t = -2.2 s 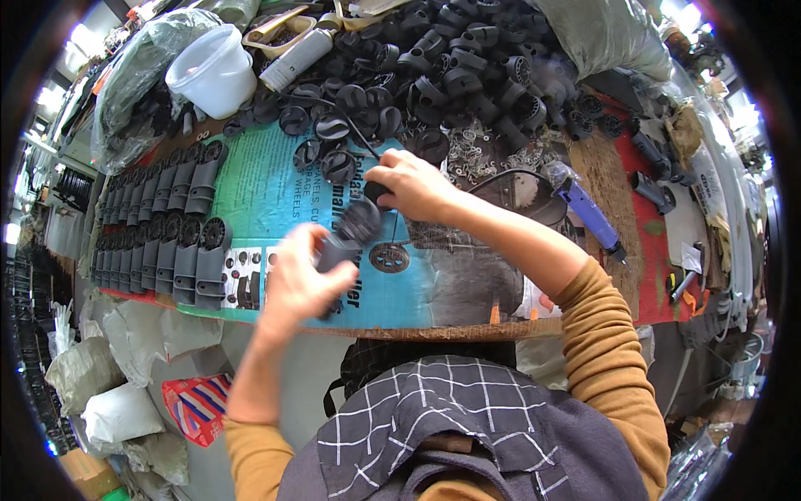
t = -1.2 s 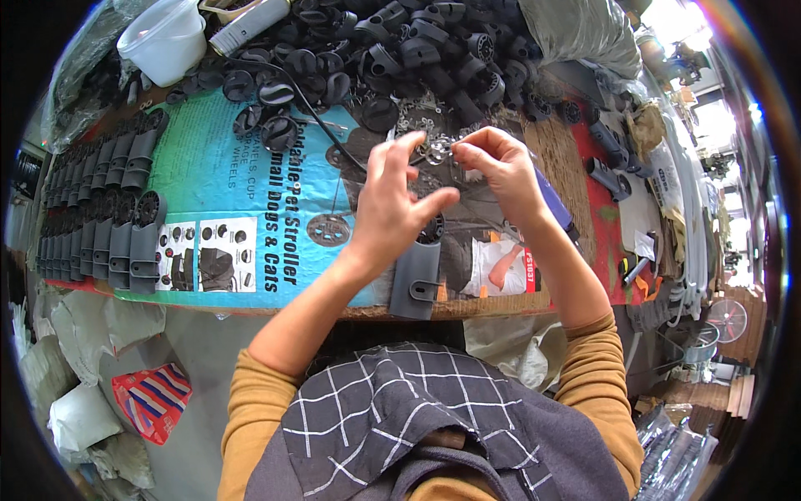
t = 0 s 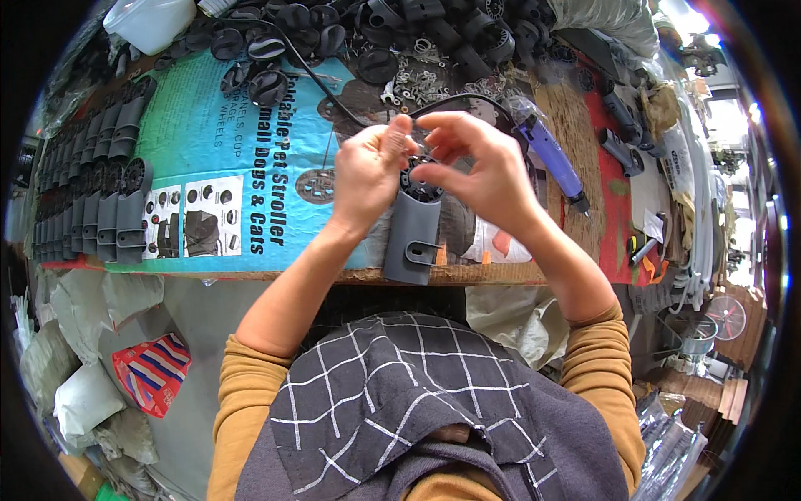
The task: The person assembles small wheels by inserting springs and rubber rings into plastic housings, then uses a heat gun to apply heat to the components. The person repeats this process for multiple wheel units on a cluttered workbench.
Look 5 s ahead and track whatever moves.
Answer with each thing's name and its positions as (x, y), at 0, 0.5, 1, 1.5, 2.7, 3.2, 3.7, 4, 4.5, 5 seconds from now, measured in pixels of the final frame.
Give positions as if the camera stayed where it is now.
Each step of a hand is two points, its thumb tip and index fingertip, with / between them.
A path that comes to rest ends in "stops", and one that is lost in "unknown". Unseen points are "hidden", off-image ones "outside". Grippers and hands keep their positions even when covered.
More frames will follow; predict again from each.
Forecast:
dark grey tubular plastic housing: (414, 225) (421, 229) (423, 219) (419, 212) (426, 232) (429, 232) (448, 244) (457, 232) (438, 242) (409, 200)
black round plastic joint cap: hidden hidden (442, 17) (412, 96) (425, 182) (437, 189) (464, 204) (459, 246) (440, 259) hidden
small metal coil spring: (412, 135) (428, 175) (428, 176) (428, 176) hidden hidden hidden hidden hidden hidden
left hand: (410, 114)/(416, 148) (435, 210)/(406, 150) (438, 213)/(404, 154) (399, 96)/(391, 82) (417, 199)/(399, 171) (450, 160)/(436, 170) (470, 207)/(446, 156) (461, 263)/(446, 171) (455, 289)/(423, 219) (425, 188)/(389, 148)
right hand: (419, 164)/(422, 127) (432, 184)/(429, 164) (429, 21)/(431, 10) (441, 102)/(438, 86) (437, 199)/(427, 168) (441, 200)/(444, 167) (459, 242)/(449, 183) (460, 279)/(460, 208) (445, 276)/(455, 230) (413, 212)/(420, 192)

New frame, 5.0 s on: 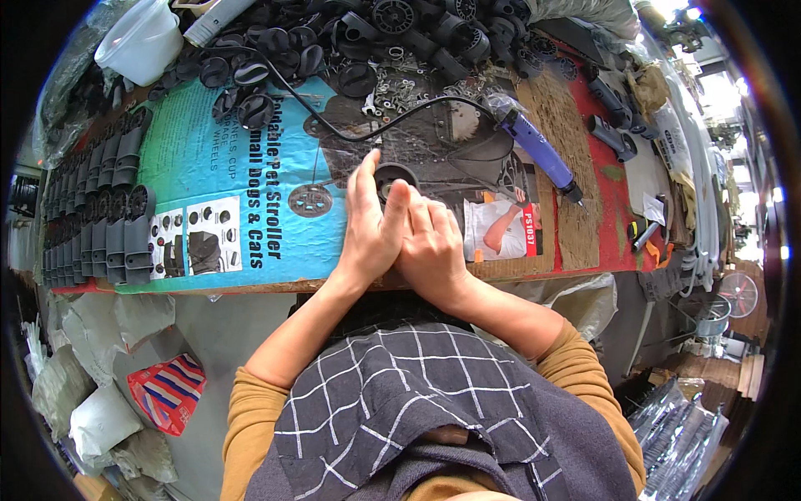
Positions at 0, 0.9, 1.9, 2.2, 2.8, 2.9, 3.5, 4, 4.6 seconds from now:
dark grey tubular plastic housing: (397, 207) (397, 236) (395, 232) (395, 234) (399, 235) (398, 237) stops
purple corded electric screwdriver: (537, 150) (537, 150) (537, 150) (537, 150) (537, 150) (537, 150) (537, 150) (569, 120) (540, 143)
small metal screw: hidden hidden hidden hidden (437, 146) (429, 163) (416, 191) stops
left hand: (410, 193)/(374, 158) (420, 204)/(401, 168) (424, 200)/(394, 162) (424, 200)/(395, 164) (422, 198)/(406, 177) (421, 198)/(407, 178) (419, 198)/(408, 191) stops
right hand: (402, 218)/(407, 197) (433, 106)/(437, 105) (434, 95)/(434, 94) (427, 103)/(427, 97) (439, 148)/(442, 143) (435, 173)/(433, 163) (486, 168)/(489, 135) (543, 142)/(569, 112) (611, 165)/(532, 70)

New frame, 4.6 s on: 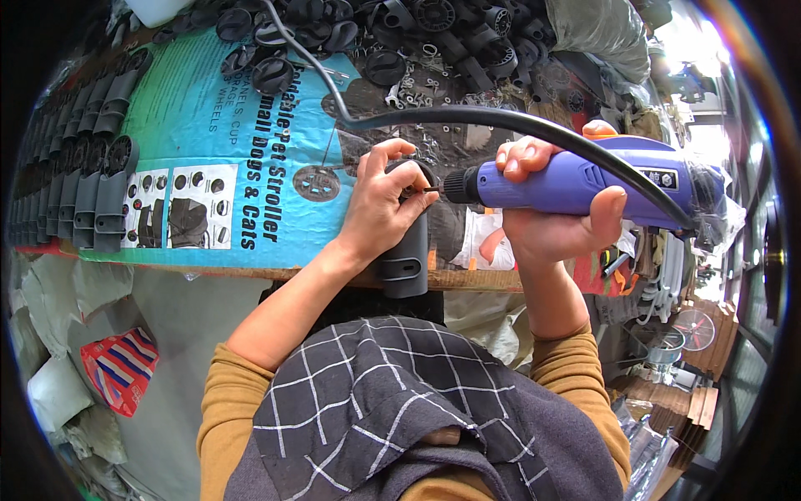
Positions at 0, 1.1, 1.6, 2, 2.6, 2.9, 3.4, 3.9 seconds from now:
dark grey tubular plastic housing: (404, 240) (408, 244) (409, 244) (409, 247) (387, 216) (380, 219) (585, 160) (607, 132)
purple corded electric screwdriver: (588, 183) (579, 206) (569, 194) (550, 180) (597, 139) (551, 152) (553, 166) (553, 166)
small metal screw: (431, 189) hidden hidden (393, 181) hidden hidden hidden hidden
left hand: (432, 199)/(422, 191) (434, 198)/(417, 179) (426, 196)/(421, 158) (424, 197)/(420, 159) (420, 184)/(409, 151) (404, 173)/(405, 156) (424, 148)/(428, 128) (423, 151)/(442, 141)
right hand: (642, 216)/(592, 117) (586, 229)/(552, 119) (551, 203)/(521, 114) (536, 219)/(498, 109) (552, 116)/(561, 102) (540, 157)/(567, 154) (610, 158)/(582, 153) (454, 161)/(464, 165)

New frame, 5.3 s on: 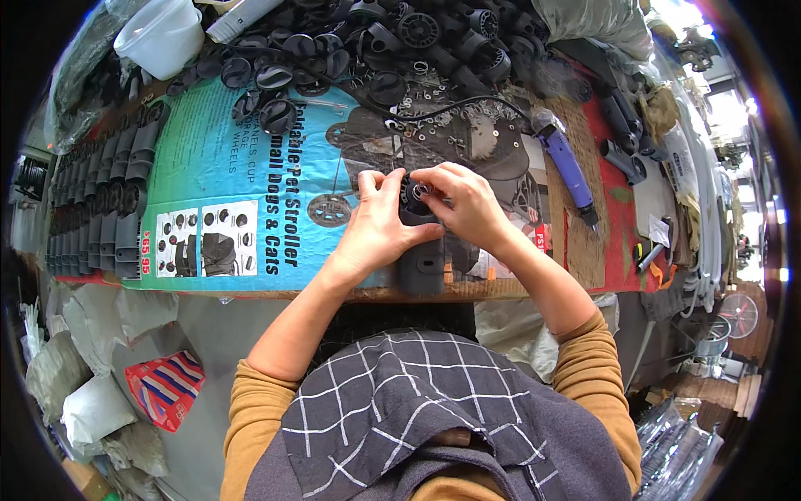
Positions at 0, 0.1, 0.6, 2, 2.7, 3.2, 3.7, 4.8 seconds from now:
dark grey tubular plastic housing: (421, 240) (421, 241) (407, 193) (422, 243) (442, 250) (488, 259) (432, 224) (424, 242)
black round plastic joint cap: hidden hidden (488, 88) (425, 195) (438, 199) (452, 200) hidden hidden
small metal coil spring: (419, 192) (417, 187) (409, 155) hidden hidden hidden hidden hidden
left hand: (437, 236)/(395, 169) (431, 236)/(394, 174) (536, 353)/(567, 357) (419, 209)/(402, 179) (448, 171)/(433, 187) (474, 210)/(436, 182) (438, 207)/(403, 170) (448, 222)/(420, 177)
right hand: (427, 197)/(419, 177) (427, 200)/(417, 177) (464, 88)/(486, 84) (438, 207)/(429, 178) (437, 210)/(442, 180) (441, 246)/(439, 206) (427, 235)/(434, 209) (435, 150)/(438, 148)

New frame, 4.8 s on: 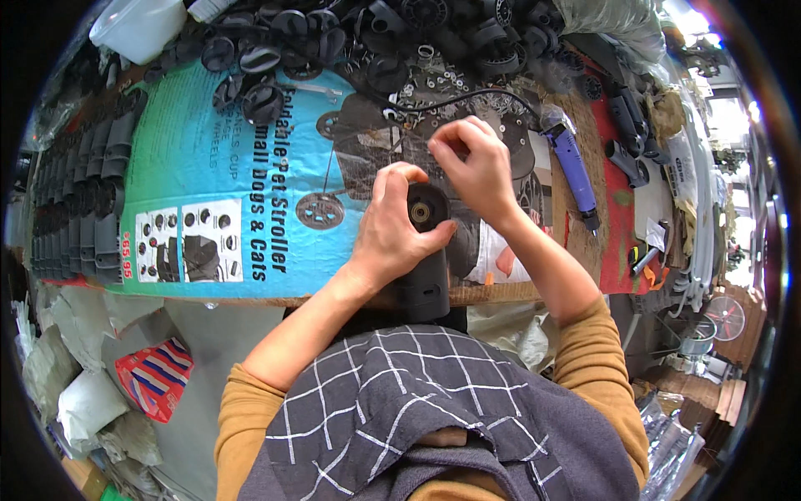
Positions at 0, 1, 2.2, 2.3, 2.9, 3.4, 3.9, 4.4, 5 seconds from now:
purple corded electric screwdriver: (571, 168) (571, 168) (571, 168) (571, 168) (565, 151) (619, 186) (606, 206) (594, 250) (576, 248)
small metal screw: hidden hidden (439, 191) (437, 202) (435, 201) (440, 201) (448, 202) (432, 209) (396, 226)
left hand: (448, 224)/(420, 174) (444, 228)/(419, 177) (444, 216)/(428, 185) (440, 214)/(433, 200) (435, 209)/(430, 198) (438, 210)/(435, 197) (439, 212)/(439, 200) (440, 216)/(431, 202) (434, 212)/(434, 174)
right hand: (437, 145)/(441, 143) (429, 213)/(424, 191) (440, 189)/(451, 190) (440, 202)/(450, 201) (563, 164)/(583, 141) (621, 176)/(616, 151) (658, 243)/(593, 157) (615, 304)/(572, 152) (532, 294)/(508, 143)

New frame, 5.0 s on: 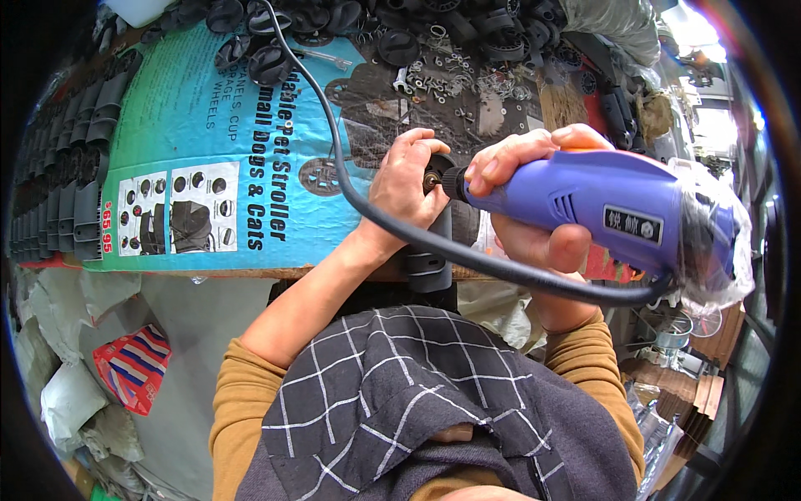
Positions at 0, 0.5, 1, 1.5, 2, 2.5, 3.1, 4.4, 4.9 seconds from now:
dark grey tubular plastic housing: (428, 233) (428, 234) (421, 223) (617, 143) hidden hidden hidden hidden hidden
dark grey tubular plastic housing: (89, 204) (89, 204) (89, 204) (89, 204) (89, 200) (418, 206) (429, 212) stops
purple corded electric screwdriver: (601, 210) (597, 214) (547, 125) (559, 132) stops
black round plastic joint cap: hidden hidden hidden hidden hidden hidden hidden (466, 17) (468, 163)
small metal coil spring: hidden hidden hidden hidden hidden hidden (446, 45) (436, 166) hidden
left hand: (438, 186)/(440, 148) (439, 183)/(442, 151) (437, 168)/(433, 145) (471, 133)/(460, 105) (98, 194)/(77, 183) (445, 193)/(394, 128) (425, 145)/(398, 112) (430, 117)/(411, 99) (452, 144)/(454, 130)
right hand: (578, 243)/(538, 114) (597, 227)/(543, 106) (542, 138)/(571, 127) (635, 147)/(620, 144) (585, 143)/(583, 136) (461, 62)/(465, 63) (450, 46)/(455, 46) (450, 45)/outside (483, 200)/(485, 139)

